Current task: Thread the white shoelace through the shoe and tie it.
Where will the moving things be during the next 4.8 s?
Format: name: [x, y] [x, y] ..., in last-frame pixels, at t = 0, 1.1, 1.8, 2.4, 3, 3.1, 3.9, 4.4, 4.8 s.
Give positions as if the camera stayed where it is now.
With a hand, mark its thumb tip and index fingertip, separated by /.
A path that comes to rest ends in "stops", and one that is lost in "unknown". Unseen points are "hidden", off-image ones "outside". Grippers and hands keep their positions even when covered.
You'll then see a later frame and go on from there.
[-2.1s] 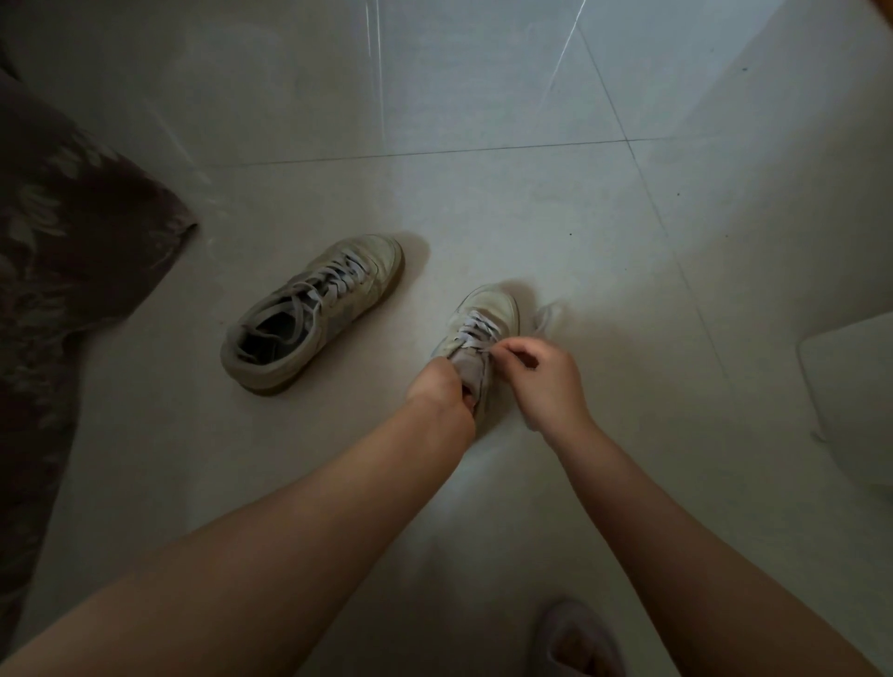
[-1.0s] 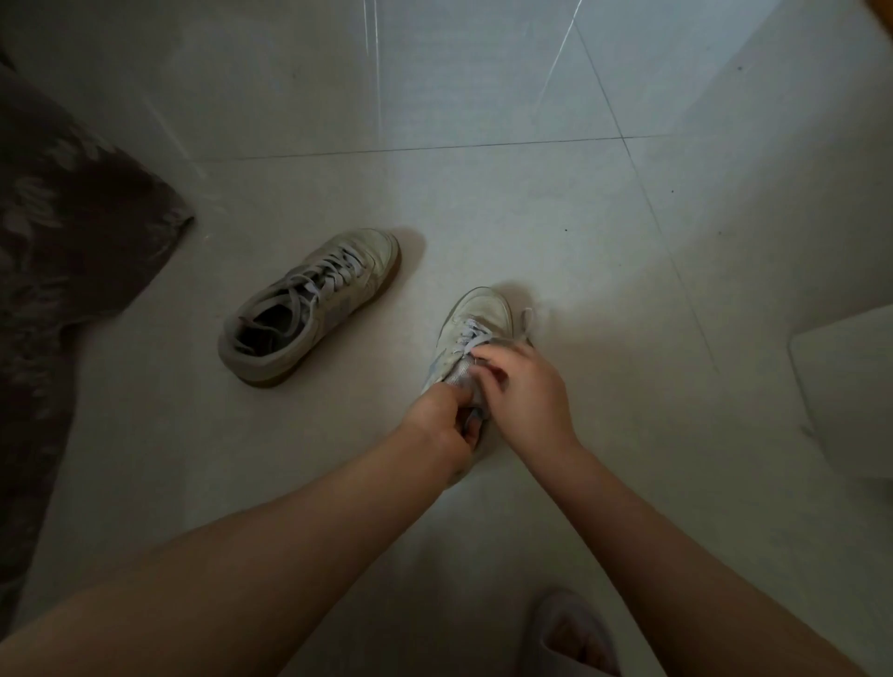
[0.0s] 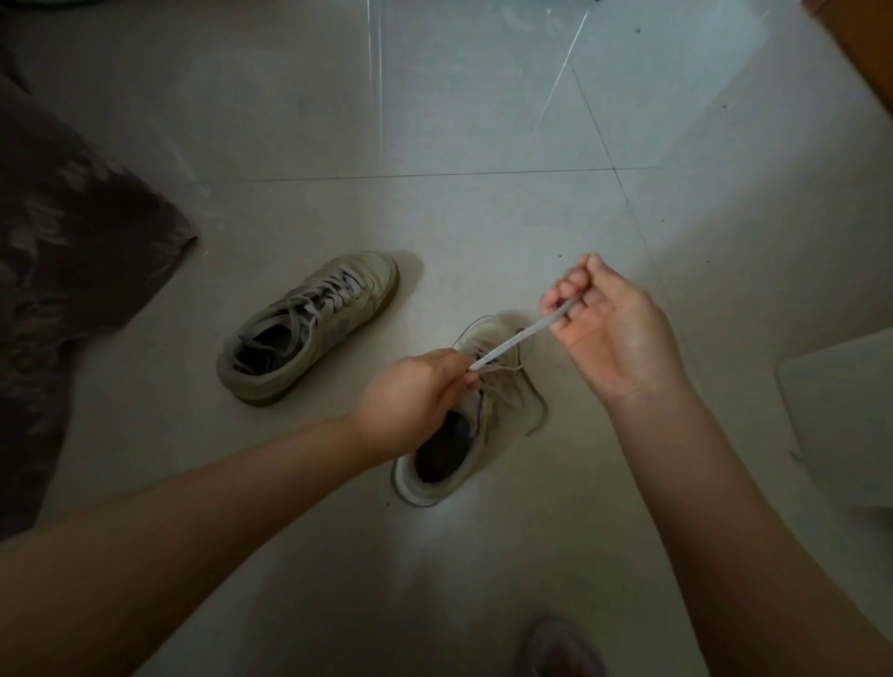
off-white sneaker: [458, 409] [440, 411] [440, 411] [440, 411] [444, 411] [443, 409] [453, 415] [457, 428] [459, 427]
white shoelace: [505, 349] [461, 373] [475, 351] [436, 338] [445, 361] [445, 361] [463, 372] stops
left hand: [477, 371]/[459, 384] [383, 370]/[394, 327] [503, 392]/[491, 375] [469, 372]/[471, 376] [452, 359]/[443, 362] [452, 360]/[439, 369] [461, 355]/[445, 372] [464, 366]/[455, 374] [463, 366]/[454, 374]
right hand: [582, 262]/[580, 265] [479, 349]/[476, 354] [477, 319]/[467, 321] [435, 312]/[426, 304] [457, 392]/[464, 379] [452, 393]/[465, 373] [469, 392]/[467, 393] [474, 398]/[468, 399] [475, 398]/[468, 399]

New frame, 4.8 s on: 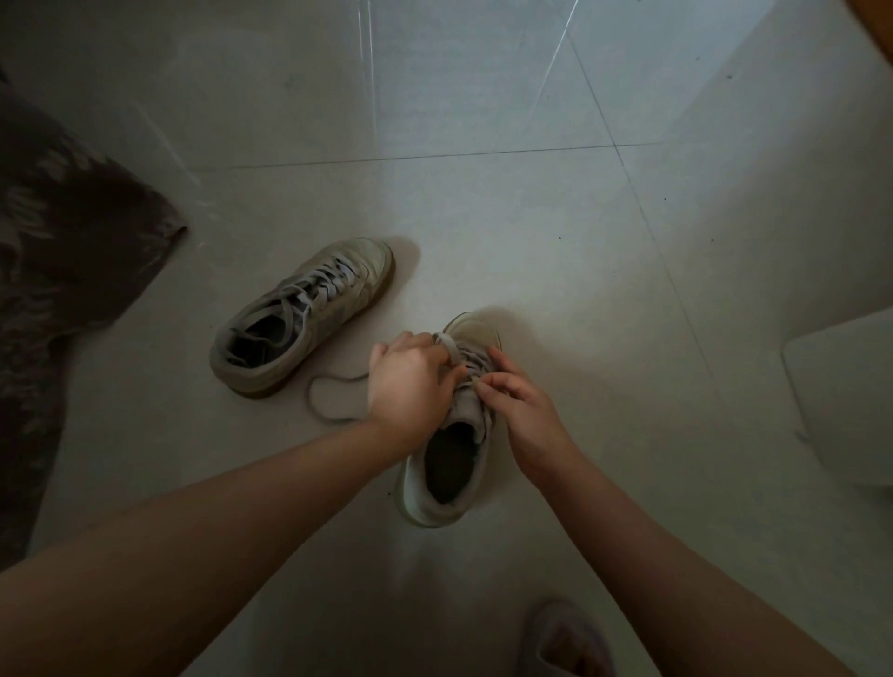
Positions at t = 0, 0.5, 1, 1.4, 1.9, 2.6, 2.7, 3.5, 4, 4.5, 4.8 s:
off-white sneaker: [458, 416] [453, 421] [450, 423] [451, 423] [457, 427] [464, 425] [462, 427] [419, 420] [428, 432] stops
white shoelace: [460, 362] [446, 371] [444, 372] [445, 372] [457, 386] [463, 383] [470, 387] [453, 382] [475, 361] [482, 362] [464, 365]
left hand: [462, 353]/[452, 362] [455, 373]/[455, 389] [452, 375]/[452, 392] [454, 379]/[455, 386] [464, 401]/[452, 399] [476, 412]/[445, 371] [477, 419]/[448, 373] [416, 382]/[404, 374] [509, 421]/[480, 417] [508, 426]/[502, 440] [484, 345]/[486, 378]
right hand: [475, 386]/[468, 387] [467, 396]/[464, 396] [468, 388]/[460, 384] [459, 398]/[461, 399] [505, 369]/[498, 369] [493, 371]/[489, 401] [506, 346]/[489, 378] [485, 405]/[498, 430] [494, 330]/[487, 342] [515, 301]/[492, 294] [474, 384]/[467, 371]

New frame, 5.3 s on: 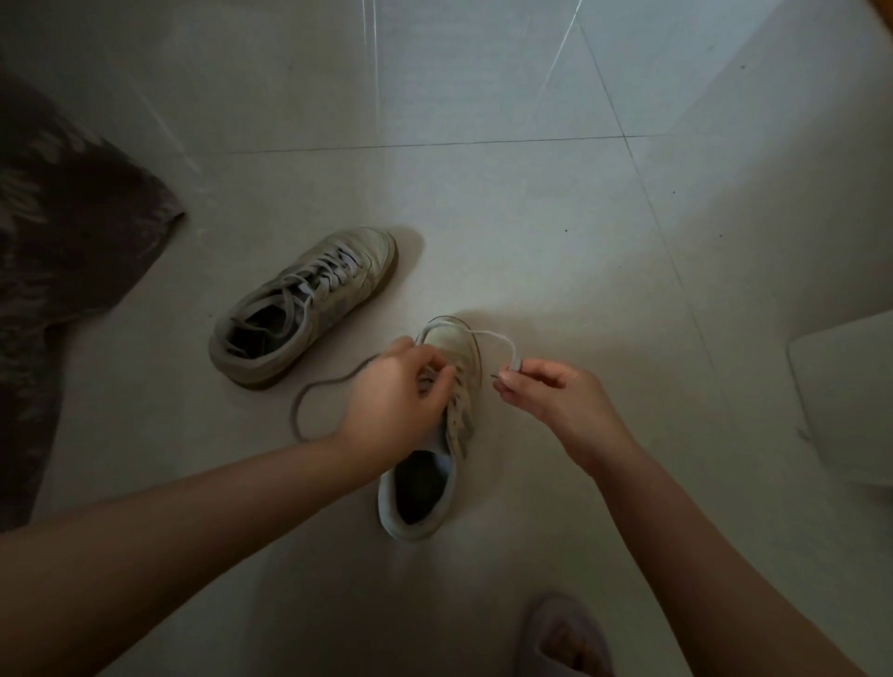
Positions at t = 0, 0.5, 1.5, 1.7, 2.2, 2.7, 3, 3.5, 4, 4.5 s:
off-white sneaker: [433, 426] [437, 426] [459, 384] [457, 383] [448, 378] [449, 380] [449, 379] [454, 380] [453, 379] [447, 384]
white shoelace: [463, 338] [461, 360] [465, 332] [461, 341] [450, 355] [458, 336] [463, 339] [462, 347] [454, 355] [453, 381]
left hand: [451, 363]/[446, 369] [447, 442]/[446, 430] [460, 359]/[459, 361] [446, 370]/[446, 371] [420, 442]/[415, 445] [465, 376]/[457, 361] [467, 379]/[462, 383] [459, 368]/[451, 365] [441, 397]/[439, 405] [415, 492]/[389, 494]
right hand: [501, 376]/[497, 370] [475, 416]/[486, 411] [476, 385]/[482, 373] [480, 377]/[483, 369] [464, 378]/[454, 369] [466, 387]/[493, 339] [472, 383]/[491, 362] [475, 383]/[487, 366] [479, 381]/[485, 367] [473, 380]/[476, 371]

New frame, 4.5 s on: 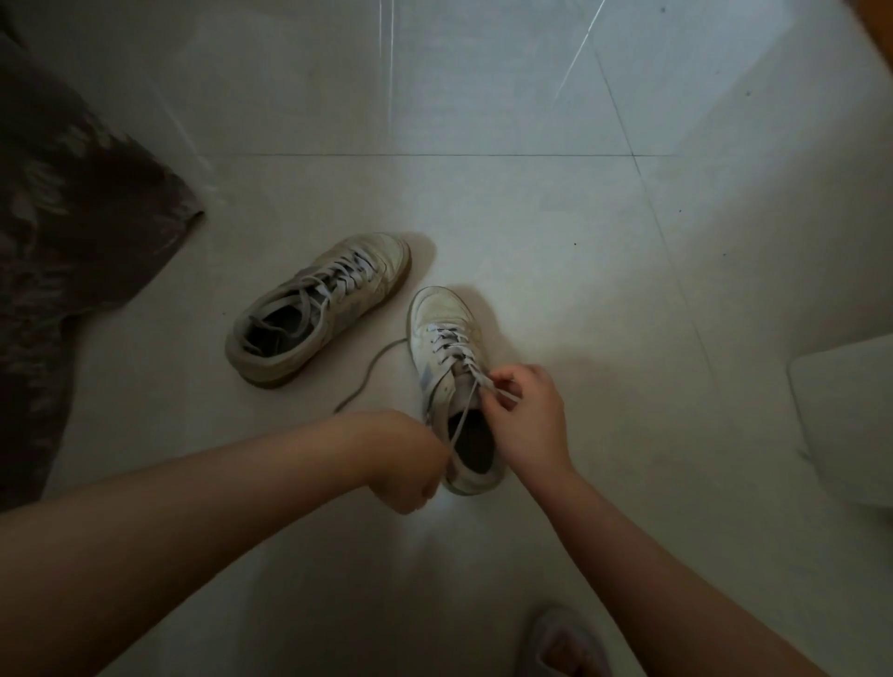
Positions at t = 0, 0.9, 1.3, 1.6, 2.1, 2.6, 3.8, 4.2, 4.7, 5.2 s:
white shoelace: [465, 387] [448, 346] [453, 316] [450, 326] [457, 319] [439, 337] [449, 336] [485, 359] [478, 379] [476, 376]
left hand: [424, 496]/[398, 497] [471, 305]/[487, 324] [449, 322]/[456, 351] [409, 373]/[405, 385] [413, 377]/[411, 370] [439, 358]/[432, 350] [449, 354]/[443, 332] [443, 350]/[442, 319] [440, 340]/[445, 334] [443, 342]/[445, 337]
right hand: [483, 387]/[486, 378] [410, 376]/[412, 374] [489, 277]/[461, 291] [540, 264]/[503, 270] [506, 264]/[494, 270] [454, 377]/[447, 374] [468, 385]/[479, 382] [579, 343]/[567, 348] [576, 348]/[581, 379] [534, 381]/[537, 404]

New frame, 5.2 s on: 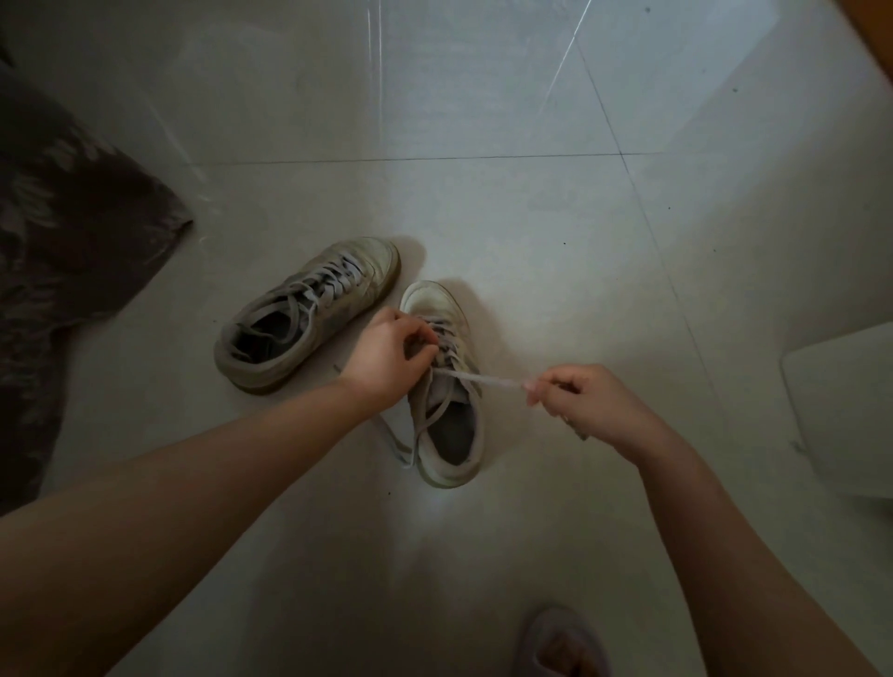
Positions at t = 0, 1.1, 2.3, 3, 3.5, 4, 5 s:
white shoelace: [465, 377] [464, 356] [461, 362] [445, 364] [426, 401] [441, 413] [424, 362]
left hand: [432, 344]/[435, 339] [474, 351]/[488, 383] [461, 376]/[457, 363] [434, 364]/[436, 372] [349, 440]/[326, 448] [375, 528]/[368, 516] [368, 297]/[377, 332]
right hand: [523, 381]/[526, 403] [486, 360]/[487, 351] [477, 374]/[468, 377] [468, 384]/[461, 362] [473, 380]/[467, 360] [468, 379]/[464, 370] [465, 410]/[464, 396]

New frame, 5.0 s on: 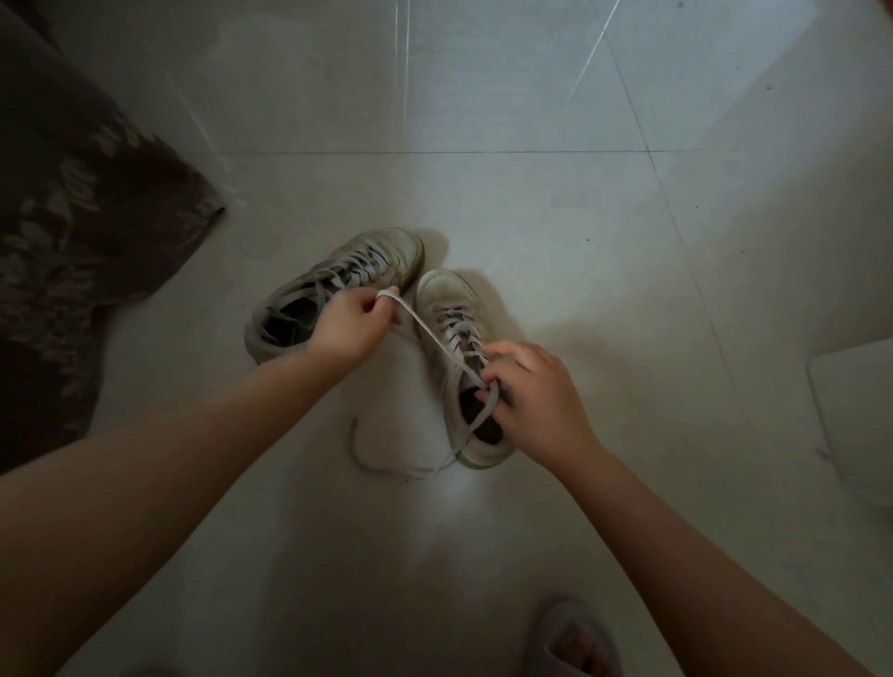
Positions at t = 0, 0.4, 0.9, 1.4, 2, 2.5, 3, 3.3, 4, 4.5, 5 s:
white shoelace: [446, 352] [451, 350] [450, 326] [432, 324] [451, 322] [441, 322] [441, 321] [441, 321] [444, 327] [448, 332] [469, 365]
left hand: [394, 285]/[401, 321] [460, 303]/[454, 318] [472, 337]/[472, 337] [434, 335]/[440, 329] [447, 353]/[441, 337] [435, 352]/[426, 341] [434, 356]/[425, 345] [435, 354]/[427, 346] [440, 357]/[435, 352] [464, 360]/[448, 357] [451, 348]/[448, 338]
right hand: [485, 401]/[485, 386] [436, 379]/[445, 384] [460, 348]/[465, 338] [454, 387]/[459, 360] [492, 335]/[493, 337] [464, 372]/[464, 372] [460, 370]/[456, 369] [461, 370]/[455, 369] [460, 369]/[452, 364] [475, 367]/[473, 374] [510, 386]/[523, 395]

